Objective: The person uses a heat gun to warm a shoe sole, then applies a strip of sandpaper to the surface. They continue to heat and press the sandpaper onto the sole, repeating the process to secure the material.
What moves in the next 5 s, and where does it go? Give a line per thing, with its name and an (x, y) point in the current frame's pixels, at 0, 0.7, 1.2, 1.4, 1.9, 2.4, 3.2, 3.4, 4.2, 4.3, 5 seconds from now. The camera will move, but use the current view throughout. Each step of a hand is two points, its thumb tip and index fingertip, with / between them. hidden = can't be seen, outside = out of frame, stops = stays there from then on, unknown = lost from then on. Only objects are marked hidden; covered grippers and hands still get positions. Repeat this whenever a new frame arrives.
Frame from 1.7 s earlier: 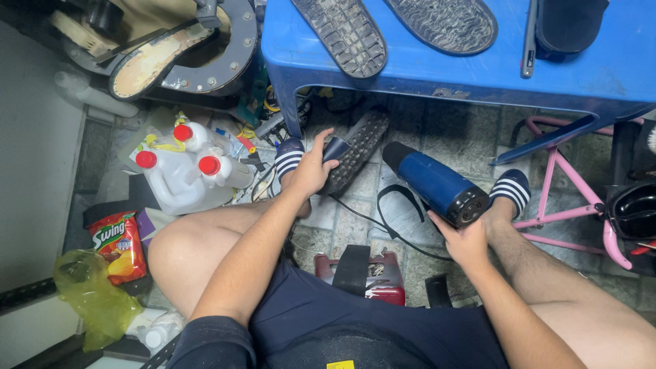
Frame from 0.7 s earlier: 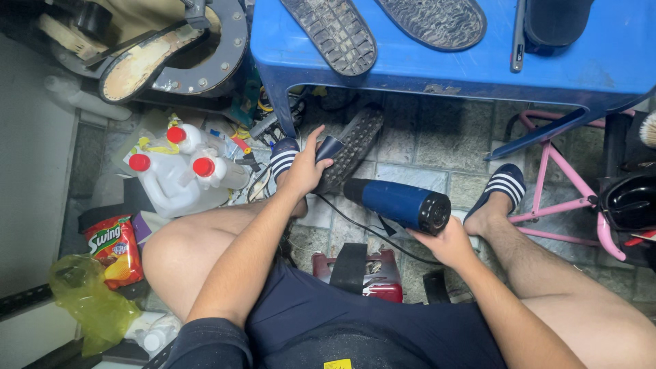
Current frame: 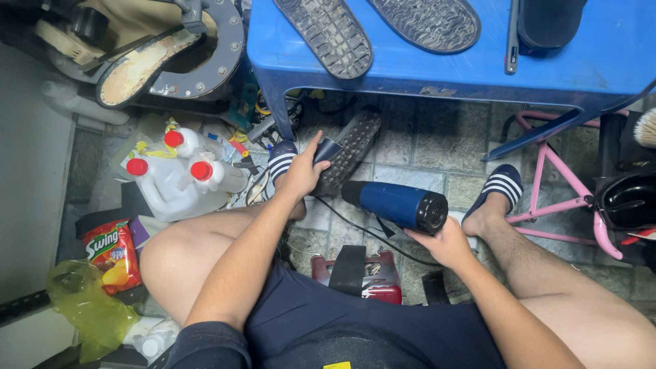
blue heat gun: (397, 204) (400, 200) (403, 200) (401, 203) (401, 201) (421, 187) (417, 187) (412, 190) stops
right hand: (409, 232)/(411, 218) (411, 228)/(412, 215) (409, 230)/(413, 214) (410, 233)/(417, 214) (410, 231)/(414, 215) (419, 220)/(425, 206) (419, 215)/(421, 206) stops

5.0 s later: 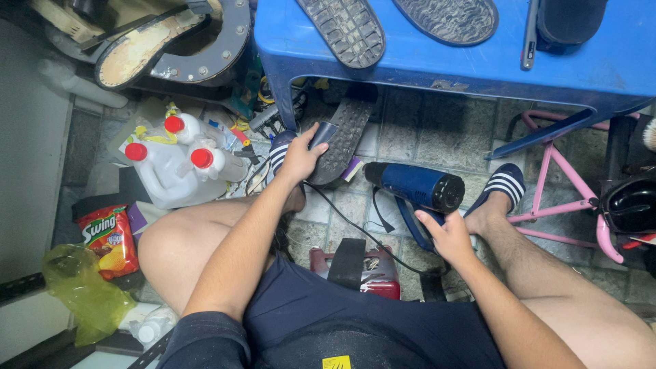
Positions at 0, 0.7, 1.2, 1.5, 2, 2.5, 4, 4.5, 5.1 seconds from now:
blue heat gun: (415, 187) (420, 183) (413, 187) (418, 185) (418, 185) (403, 192) (407, 191) (423, 182) (408, 193)
right hand: (419, 214)/(422, 202) (421, 214)/(425, 201) (419, 214)/(423, 201) (421, 213)/(423, 202) (421, 212)/(423, 202) (413, 220)/(412, 208) (414, 219)/(416, 208) (424, 211)/(428, 201) (424, 217)/(417, 219)

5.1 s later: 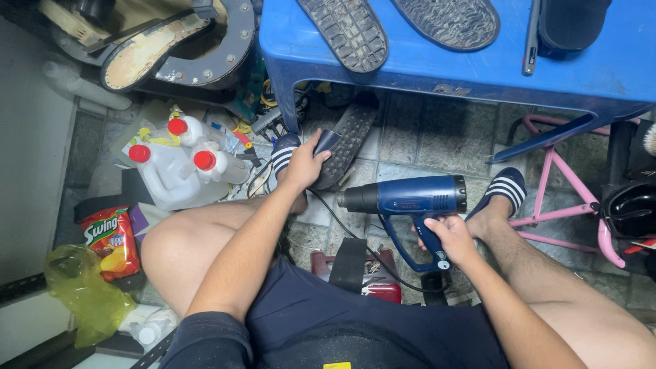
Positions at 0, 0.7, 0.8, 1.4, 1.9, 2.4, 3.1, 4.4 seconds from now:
blue heat gun: (410, 197) (426, 191) (426, 191) (423, 189) (431, 186) (422, 190) (435, 182) (413, 190)
right hand: (426, 221)/(419, 222) (435, 213)/(428, 220) (433, 214)/(432, 218) (427, 213)/(427, 211) (431, 210)/(431, 207) (426, 215)/(425, 211) (433, 209)/(436, 202) (423, 226)/(428, 203)

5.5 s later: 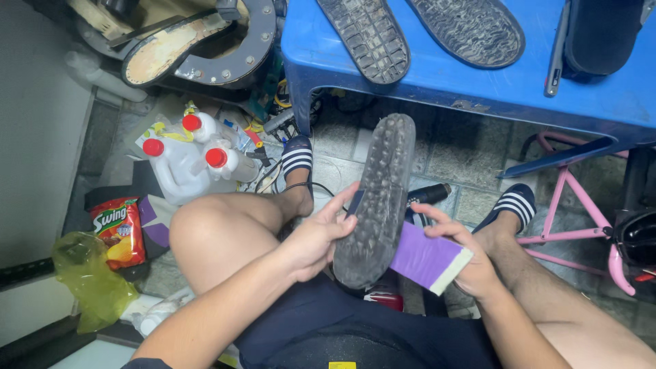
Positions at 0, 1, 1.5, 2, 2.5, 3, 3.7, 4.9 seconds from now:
black slide sandal with navy strap: (377, 201) (333, 223) (337, 222) (332, 216) (339, 185) (367, 183) (375, 186) (374, 184)
left hand: (354, 219)/(360, 186) (348, 260)/(332, 177) (347, 263)/(337, 187) (344, 252)/(336, 171) (343, 225)/(325, 183) (332, 264)/(350, 210) (350, 262)/(358, 212) (344, 248)/(348, 208)
right hand: (435, 253)/(430, 233) (383, 244)/(382, 253) (376, 247)/(377, 250) (381, 246)/(380, 246) (381, 234)/(379, 234) (374, 225)/(379, 221) (368, 229)/(378, 227) (367, 233)/(379, 224)

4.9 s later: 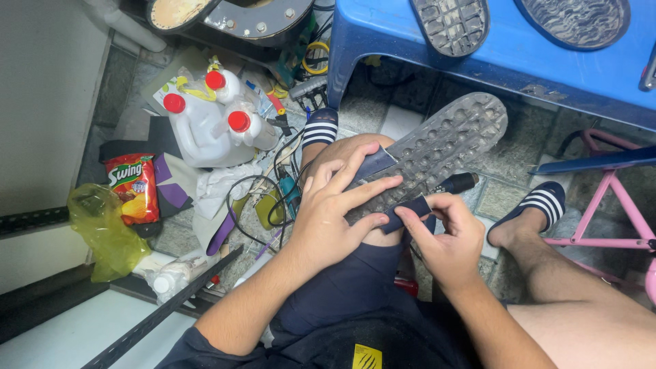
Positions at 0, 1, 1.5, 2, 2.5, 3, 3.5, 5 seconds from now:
black slide sandal with navy strap: (424, 160) (424, 158) (423, 158) (419, 161) (418, 164) (506, 140) (493, 126) (497, 186)
left hand: (382, 227)/(398, 183) (387, 222)/(402, 184) (386, 218)/(400, 185) (385, 219)/(400, 185) (386, 222)/(398, 186) (461, 209)/(468, 114) (515, 157)/(492, 115) (485, 199)/(509, 184)
right hand: (405, 213)/(421, 205) (431, 200)/(434, 195) (430, 198)/(434, 193) (423, 198)/(433, 194) (407, 203)/(431, 194) (477, 202)/(539, 179) (542, 206)/(567, 175) (539, 220)/(561, 212)

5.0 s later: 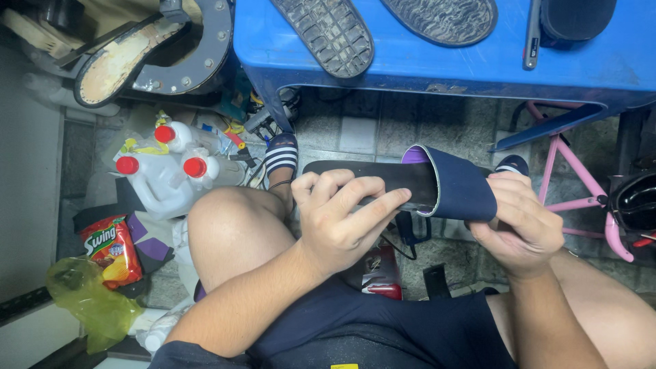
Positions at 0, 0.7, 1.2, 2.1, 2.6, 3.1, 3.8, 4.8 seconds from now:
black slide sandal with navy strap: (410, 188) (408, 184) (414, 206) (397, 209) (394, 209) (393, 208) (396, 206) (397, 202)
left hand: (395, 204)/(405, 188) (393, 206)/(387, 195) (389, 240)/(383, 169) (399, 247)/(403, 172) (396, 243)/(402, 175) (396, 241)/(398, 179) (397, 239)/(394, 176) (377, 245)/(370, 140)
right hand: (464, 208)/(477, 198) (427, 222)/(467, 192) (413, 254)/(446, 173) (417, 238)/(415, 179) (416, 228)/(413, 181) (414, 219)/(410, 182) (418, 213)/(409, 177) (393, 248)/(433, 166)

